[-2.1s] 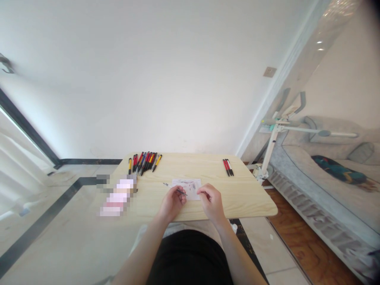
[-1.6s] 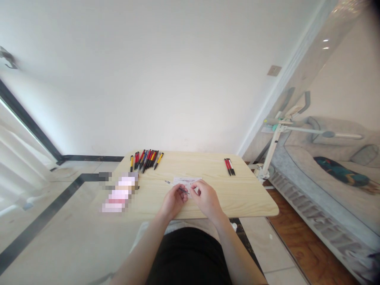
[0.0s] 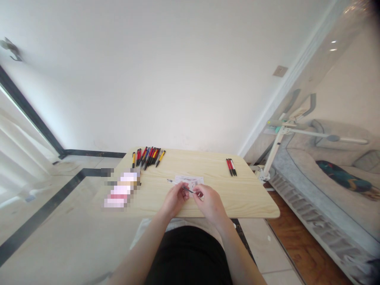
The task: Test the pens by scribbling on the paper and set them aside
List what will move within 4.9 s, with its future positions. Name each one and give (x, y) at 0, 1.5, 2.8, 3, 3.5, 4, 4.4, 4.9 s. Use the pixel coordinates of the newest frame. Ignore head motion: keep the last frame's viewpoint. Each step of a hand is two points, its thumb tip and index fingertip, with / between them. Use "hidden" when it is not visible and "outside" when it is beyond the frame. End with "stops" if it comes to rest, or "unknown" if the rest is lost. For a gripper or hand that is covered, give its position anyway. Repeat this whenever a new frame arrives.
dark pen barrel: (195, 192) (194, 186) (186, 185) (184, 183) (184, 185) (194, 188) stops
left hand: (183, 184)/(187, 185) (181, 183)/(185, 186) (180, 182)/(182, 185) (180, 183)/(182, 185) (177, 182)/(179, 185) (178, 182)/(180, 185) (179, 182)/(181, 185) (181, 182)/(184, 186)
right hand: (196, 195)/(193, 192) (198, 190)/(197, 188) (190, 185)/(187, 185) (193, 185)/(189, 183) (191, 184)/(188, 186) (200, 182)/(196, 182) (201, 183)/(195, 181) (195, 188)/(191, 186)

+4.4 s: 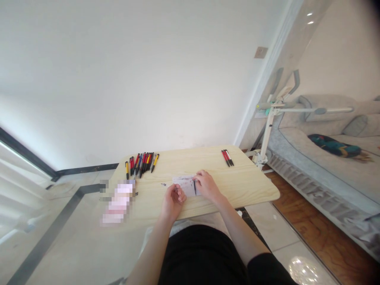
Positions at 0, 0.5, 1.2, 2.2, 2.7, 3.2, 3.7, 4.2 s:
left hand: (176, 185)/(178, 188) (178, 185)/(181, 188) (178, 185)/(181, 188) (178, 185)/(181, 188) (177, 182)/(181, 187) (180, 184)/(182, 192) (182, 187)/(183, 192) (170, 186)/(165, 180)
right hand: (198, 181)/(193, 180) (194, 187)/(189, 186) (196, 187)/(190, 185) (198, 182)/(196, 182) (202, 180)/(199, 178) (184, 194)/(181, 192) stops

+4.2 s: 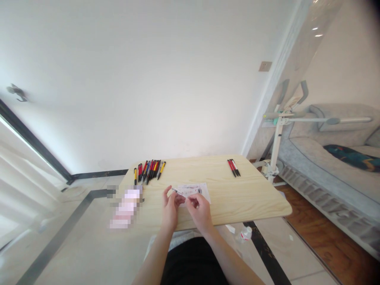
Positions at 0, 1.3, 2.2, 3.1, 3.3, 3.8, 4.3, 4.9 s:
thin pen refill: (186, 197) (178, 199) (178, 198) (182, 199) (182, 199) (182, 202) (186, 202) (205, 198)
left hand: (175, 193)/(171, 187) (170, 193)/(166, 191) (172, 195)/(166, 190) (177, 195)/(176, 192) (177, 194)/(176, 191) (174, 194)/(173, 191) (180, 188)/(178, 181) (190, 192)/(192, 186)
right hand: (189, 200)/(188, 200) (181, 202)/(181, 205) (182, 201)/(180, 203) (183, 202)/(183, 200) (182, 202)/(183, 200) (182, 203)/(182, 202) (186, 203)/(185, 202) (204, 199)/(203, 197)

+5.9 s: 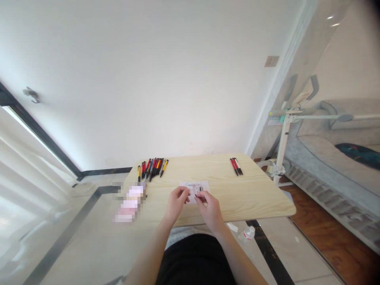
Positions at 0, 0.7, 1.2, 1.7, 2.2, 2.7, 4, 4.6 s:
thin pen refill: (198, 197) (207, 192) (203, 197) (202, 198) (195, 195) (191, 198) (207, 196) (205, 196)
left hand: (189, 190)/(190, 193) (180, 192)/(181, 192) (187, 198)/(190, 197) (186, 197)/(188, 198) (182, 191)/(184, 194) (185, 195)/(186, 197) (196, 190)/(192, 182) (197, 189)/(193, 185)
right hand: (197, 198)/(195, 197) (210, 193)/(208, 190) (204, 198)/(202, 197) (203, 199)/(201, 198) (197, 197)/(196, 196) (194, 200)/(193, 199) (205, 196)/(205, 193) (204, 197)/(203, 194)

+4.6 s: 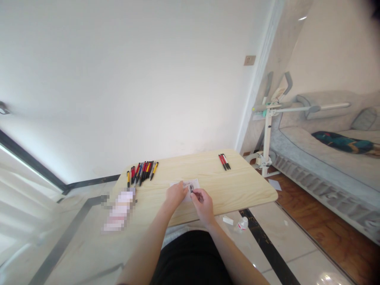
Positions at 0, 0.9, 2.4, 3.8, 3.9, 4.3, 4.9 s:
thin pen refill: (195, 194) (194, 195) (189, 198) (185, 198) stops
left hand: (187, 188)/(184, 185) (172, 184)/(172, 187) (173, 189)/(177, 192) stops
right hand: (193, 195)/(193, 192) (193, 195)/(192, 193) (189, 200)/(187, 197) (187, 201)/(187, 196) (187, 201)/(187, 195) (187, 201)/(189, 200) (191, 201)/(190, 199)

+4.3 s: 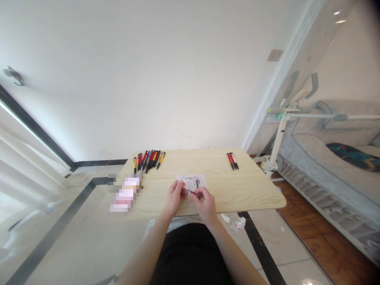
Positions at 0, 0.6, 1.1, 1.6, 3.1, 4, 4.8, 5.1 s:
thin pen refill: (191, 192) (189, 190) (187, 189) (185, 187) (187, 184) (187, 181) (190, 181) (192, 181)
right hand: (193, 195)/(195, 194) (197, 195)/(196, 193) (197, 195)/(197, 189) (196, 194)/(196, 189) (194, 187)/(195, 184) (194, 181)/(194, 178) (196, 179)/(197, 176) (200, 178)/(200, 175)

